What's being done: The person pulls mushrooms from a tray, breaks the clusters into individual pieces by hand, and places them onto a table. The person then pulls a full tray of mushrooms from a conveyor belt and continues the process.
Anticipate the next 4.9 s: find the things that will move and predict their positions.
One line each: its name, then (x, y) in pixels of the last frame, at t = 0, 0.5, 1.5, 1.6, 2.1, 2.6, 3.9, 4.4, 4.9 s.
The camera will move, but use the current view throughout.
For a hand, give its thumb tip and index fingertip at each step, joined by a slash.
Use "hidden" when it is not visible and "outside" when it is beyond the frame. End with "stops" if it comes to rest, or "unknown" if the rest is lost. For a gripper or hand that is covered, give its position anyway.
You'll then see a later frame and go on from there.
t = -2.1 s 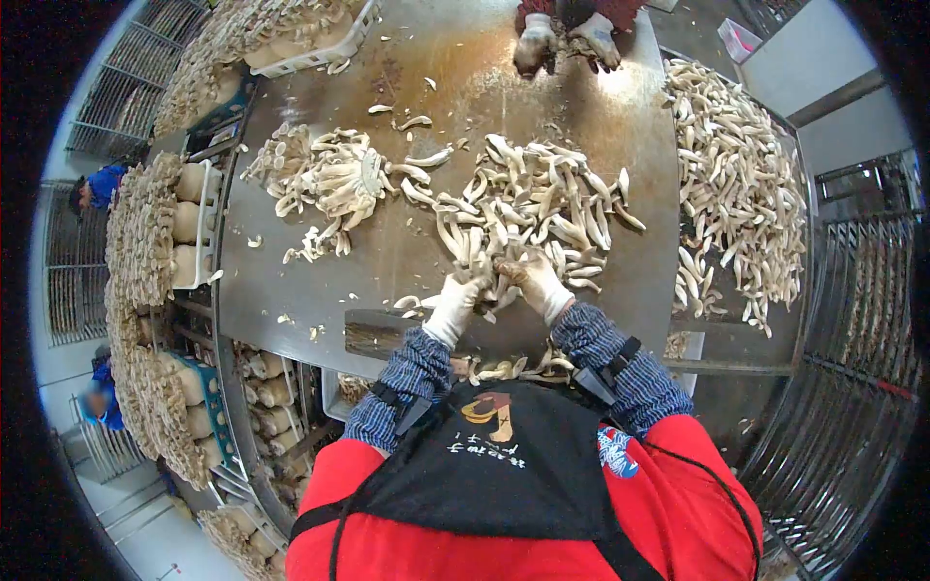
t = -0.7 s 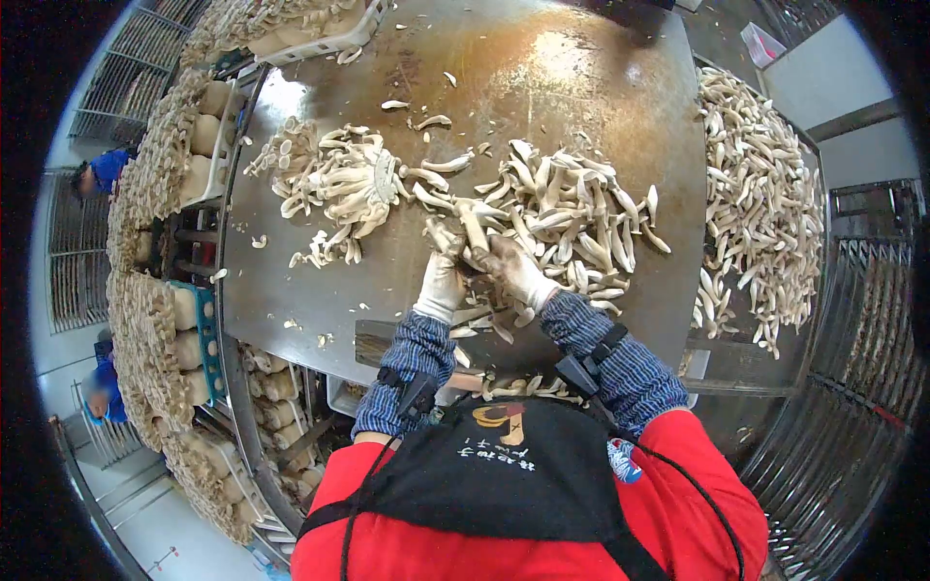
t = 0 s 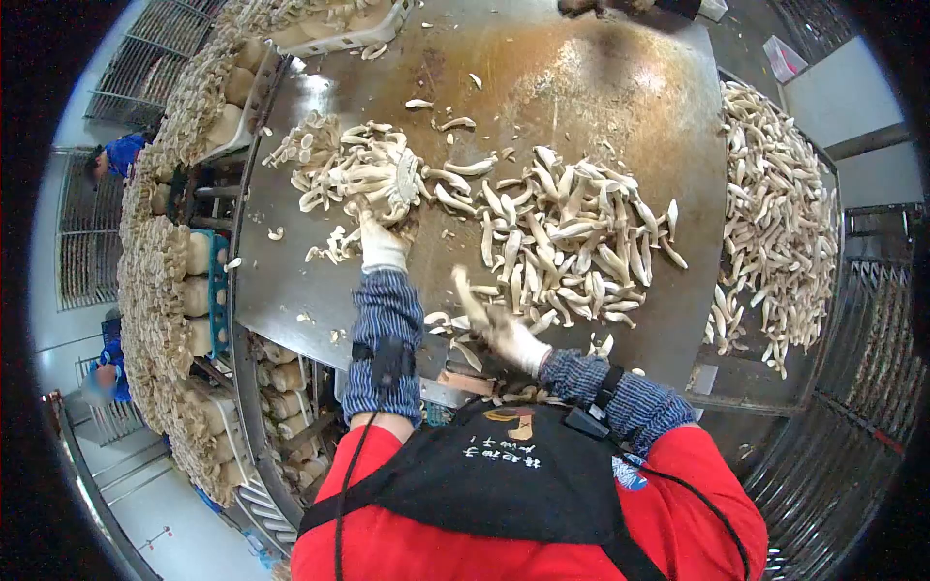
large pale mushroom cluster: (381, 174) (380, 187) (521, 308) (509, 307) (409, 266) (381, 235) (493, 283) (505, 299) (505, 264)
small bunch of long-stemmed mushrooms: (471, 301) (545, 246) hidden hidden hidden hidden hidden hidden hidden
left hand: (359, 199)/(382, 193) (377, 233)/(372, 222) (486, 320)/(477, 288) (482, 329)/(467, 293) (448, 301)/(452, 280) (517, 297)/(527, 283) (518, 315)/(511, 289) (556, 366)/(546, 349) (519, 370)/(523, 352)
right hand: (483, 321)/(484, 310) (560, 274)/(563, 253) (546, 331)/(546, 310) (531, 314)/(530, 294) (524, 299)/(528, 288) (545, 316)/(559, 288) (548, 305)/(548, 304) (585, 339)/(572, 337) (658, 371)/(656, 357)

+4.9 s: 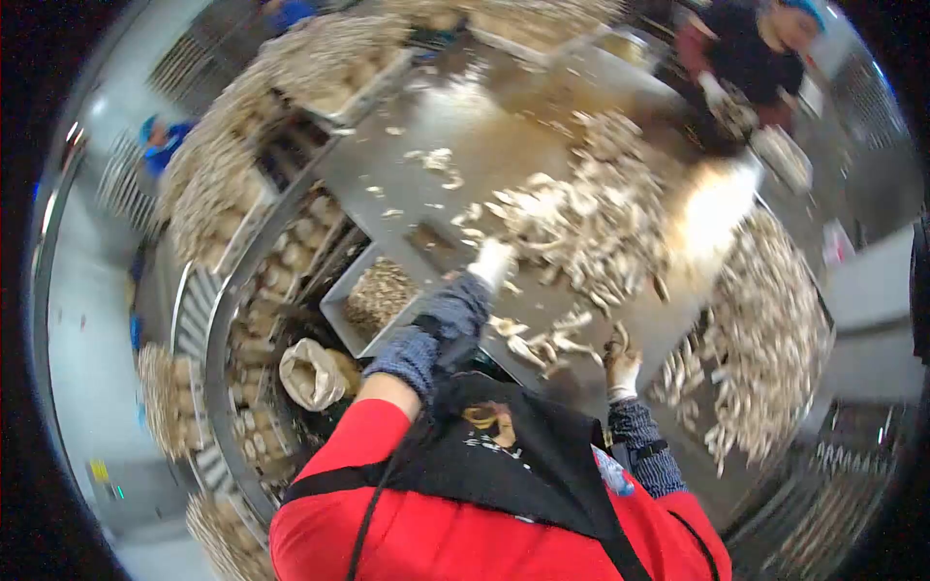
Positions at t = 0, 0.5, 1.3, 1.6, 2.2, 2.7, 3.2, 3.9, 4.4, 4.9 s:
white tray full of mushrooms: (215, 203) (215, 203) (215, 203) (215, 203) (215, 203) (215, 203) (215, 203) (346, 67) (395, 46) (410, 63)
left hand: (522, 239)/(529, 237) (498, 249)/(501, 250) (351, 270)/(359, 275) (305, 212)/(298, 215) (387, 117)/(377, 115) (332, 131)/(325, 122) (440, 88)/(435, 79) (364, 112)/(354, 113) (436, 105)/(425, 98) (497, 127)/(497, 111)
right hand: (614, 344)/(617, 335) (601, 467)/(612, 464) (563, 248)/(569, 240) (587, 223)/(598, 215) (418, 186)/(411, 177) (424, 182)/(419, 172) (427, 191)/(425, 186) stops

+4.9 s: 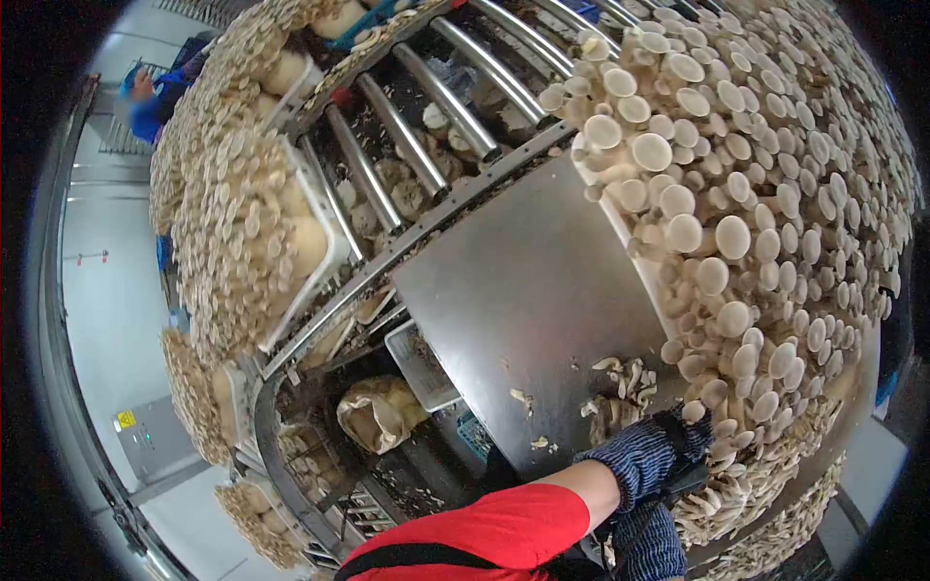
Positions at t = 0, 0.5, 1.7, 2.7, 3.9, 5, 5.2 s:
large pale mushroom cluster: (712, 508) (712, 508) (712, 508) (712, 508) (712, 508) (712, 508) (727, 496)
white tray full of mushrooms: (741, 218) (759, 227) stops
white tray full of mushrooms: (254, 240) (254, 240) (286, 177) (465, 368) (512, 499) stops
left hand: (749, 455)/(770, 419) (622, 480)/(630, 454) (380, 264)/(353, 248) (478, 460)/(475, 444) (649, 548)/(673, 540) (704, 547)/(711, 535) (733, 524)/(767, 508)
right hand: (612, 445)/(613, 434) (606, 430)/(609, 416) (609, 577)/(609, 572) (587, 569)/(592, 563) outside (700, 539)/(705, 530) (707, 539)/(712, 529)

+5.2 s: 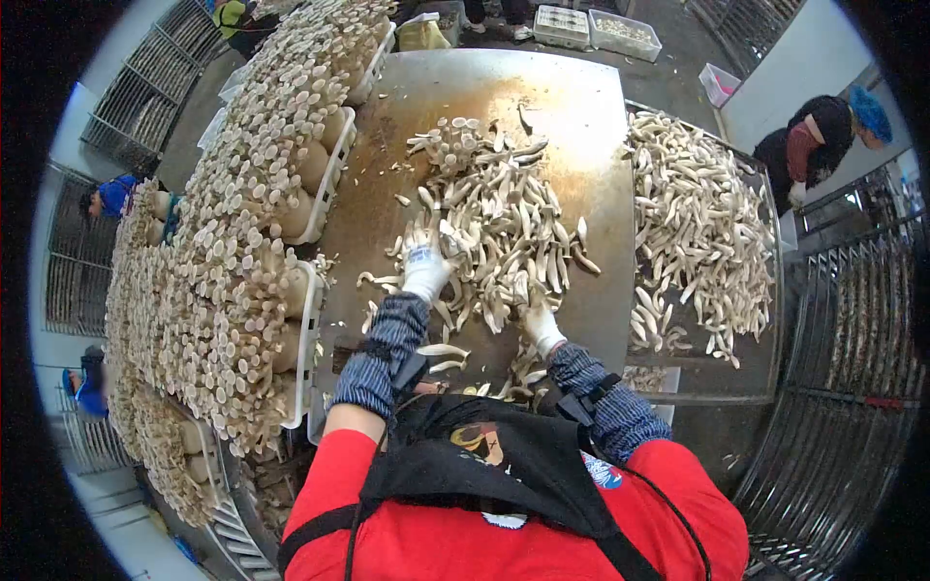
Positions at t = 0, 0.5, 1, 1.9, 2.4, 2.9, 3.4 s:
large pale mushroom cluster: (421, 250) (423, 267) (428, 297) (449, 280) (448, 274) (456, 285) (447, 284)
left hand: (460, 256)/(436, 211) (445, 293)/(435, 274) (413, 301)/(431, 288) (460, 316)/(466, 302) (460, 303)/(457, 291) (469, 317)/(444, 286) (464, 317)/(457, 302)
right hand: (523, 299)/(525, 291) (523, 291)/(527, 280) (656, 406)/(655, 403) (484, 301)/(489, 274) (495, 306)/(510, 286) (490, 307)/(486, 307) (493, 311)/(490, 306)

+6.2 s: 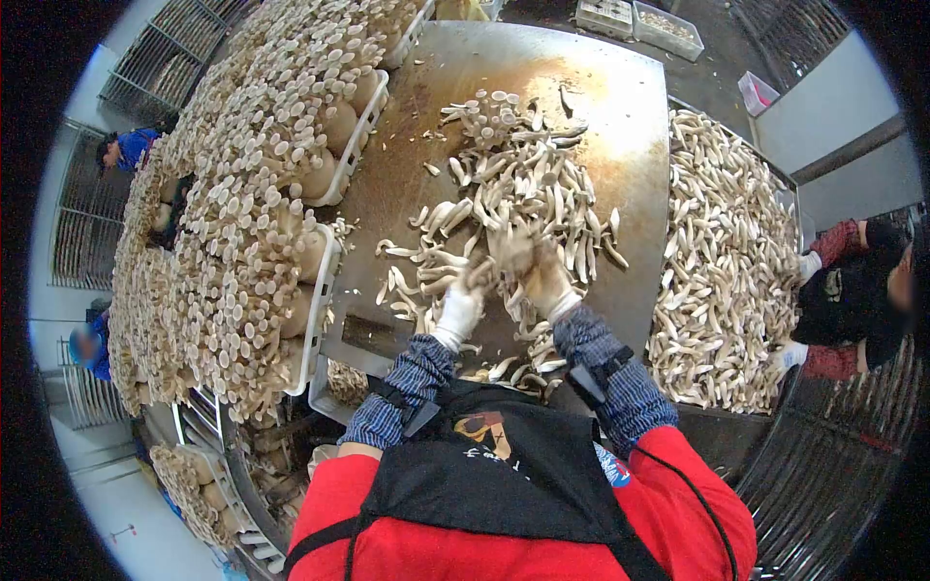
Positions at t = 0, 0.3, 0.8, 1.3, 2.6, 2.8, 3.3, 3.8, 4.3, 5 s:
small bunch of long-stemmed mushrooms: hidden (471, 284) (457, 256) (493, 326) (497, 316) (504, 319) (508, 310) (513, 272) (508, 241) (451, 208)
left hand: (480, 287)/(478, 261) (455, 281)/(464, 245) (463, 271)/(451, 245) (493, 321)/(511, 328) (505, 331)/(510, 304) (508, 328)/(509, 305) (506, 316)/(502, 300) (512, 277)/(504, 250) (492, 242)/(488, 235) (457, 222)/(436, 200)
right hand: (538, 244)/(522, 237) (512, 244)/(529, 224) (574, 272)/(570, 261) (658, 436)/(652, 435) (505, 340)/(515, 294) (520, 327)/(521, 297) (518, 327)/(516, 309) (501, 297)/(506, 268) (517, 259)/(513, 240) (551, 223)/(573, 206)

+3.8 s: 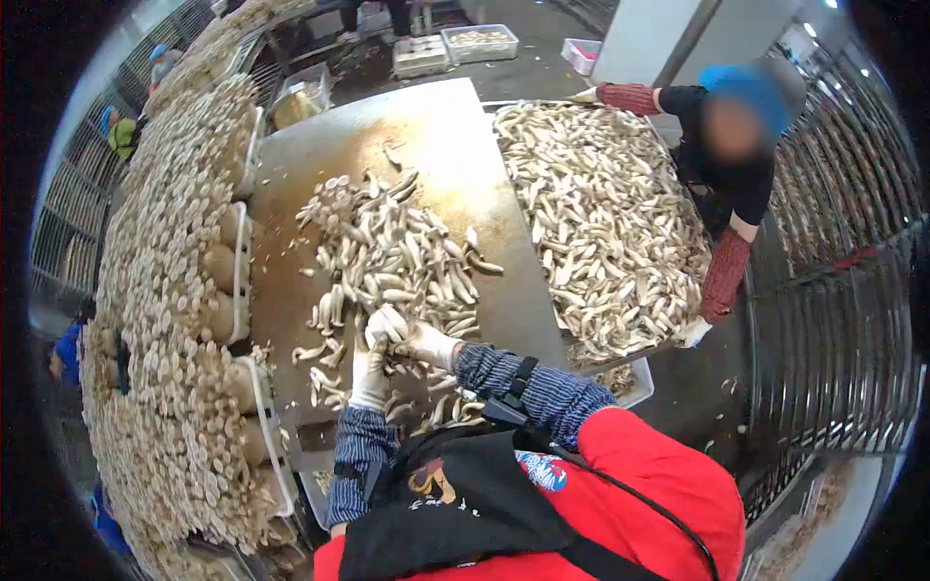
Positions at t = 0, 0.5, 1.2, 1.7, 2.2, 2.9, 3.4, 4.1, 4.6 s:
small mushroom cluster with round caps: (331, 200) (331, 200) (331, 200) (331, 200) (331, 200) (331, 200) (331, 200) (248, 244) (251, 251)
small bunch of long-stemmed mushrooms: (387, 327) (380, 302) (328, 298) (362, 306) (340, 318) hidden hidden hidden hidden
left hand: (383, 332)/(371, 313) (368, 310)/(365, 306) (338, 307)/(314, 297) (374, 306)/(373, 306) (345, 317)/(343, 316) (351, 267)/(334, 246) (318, 278)/(315, 278) (327, 373)/(293, 368) (307, 295)/(297, 291)
right hand: (391, 352)/(382, 327) (392, 314)/(384, 300) (407, 270)/(420, 246) (378, 322)/(379, 305) (361, 295)/(348, 271) (382, 220)/(392, 203) (353, 239)/(353, 234) (277, 269)/(277, 250) (354, 246)/(345, 232)

